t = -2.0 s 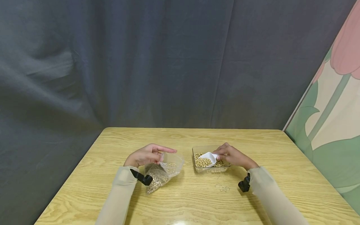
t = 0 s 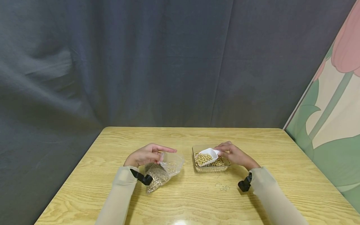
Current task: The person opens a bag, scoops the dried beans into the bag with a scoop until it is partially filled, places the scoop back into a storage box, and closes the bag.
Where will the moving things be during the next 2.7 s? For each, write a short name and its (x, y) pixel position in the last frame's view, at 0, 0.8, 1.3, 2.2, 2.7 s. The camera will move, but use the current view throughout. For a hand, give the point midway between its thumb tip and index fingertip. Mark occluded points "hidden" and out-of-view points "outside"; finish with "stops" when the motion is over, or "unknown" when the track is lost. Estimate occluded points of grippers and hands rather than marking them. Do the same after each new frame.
white plastic scoop: (209, 156) (210, 152) (211, 150) (206, 147) (199, 148)
right hand: (220, 152) (221, 149) (223, 148) (218, 143) (211, 143)

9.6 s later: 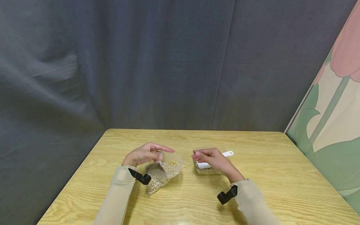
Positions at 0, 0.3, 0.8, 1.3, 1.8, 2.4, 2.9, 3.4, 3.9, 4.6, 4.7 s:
clear zip bag of beans: (164, 173) (164, 173) (164, 172) (164, 172) (163, 172) (167, 167) (172, 161) (178, 159) stops
left hand: (171, 154) (171, 154) (173, 152) (171, 150) (170, 151) (167, 144) (167, 142) (169, 144) stops
right hand: (198, 153) (189, 163) (183, 167) (182, 168) (181, 168) (186, 156) (190, 147) (195, 144) (198, 147) stops

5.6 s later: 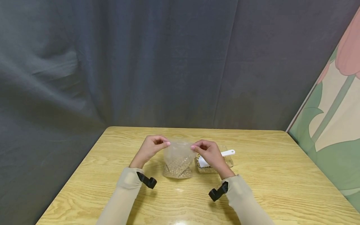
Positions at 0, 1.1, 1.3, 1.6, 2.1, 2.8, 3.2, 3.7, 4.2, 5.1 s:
left hand: (174, 144) (177, 145) (177, 145) (179, 145) (180, 146) (180, 146) (180, 147) (181, 147) (183, 147) (178, 145)
right hand: (196, 147) (193, 148) (193, 148) (192, 147) (191, 147) (189, 147) (189, 147) (189, 147) (187, 147) (184, 146)

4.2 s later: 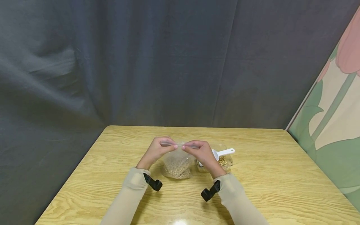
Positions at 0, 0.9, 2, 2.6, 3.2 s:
left hand: (182, 147) (177, 144) (174, 142) (171, 137) (168, 136)
right hand: (186, 147) (183, 146) (191, 143) (196, 139) (200, 139)

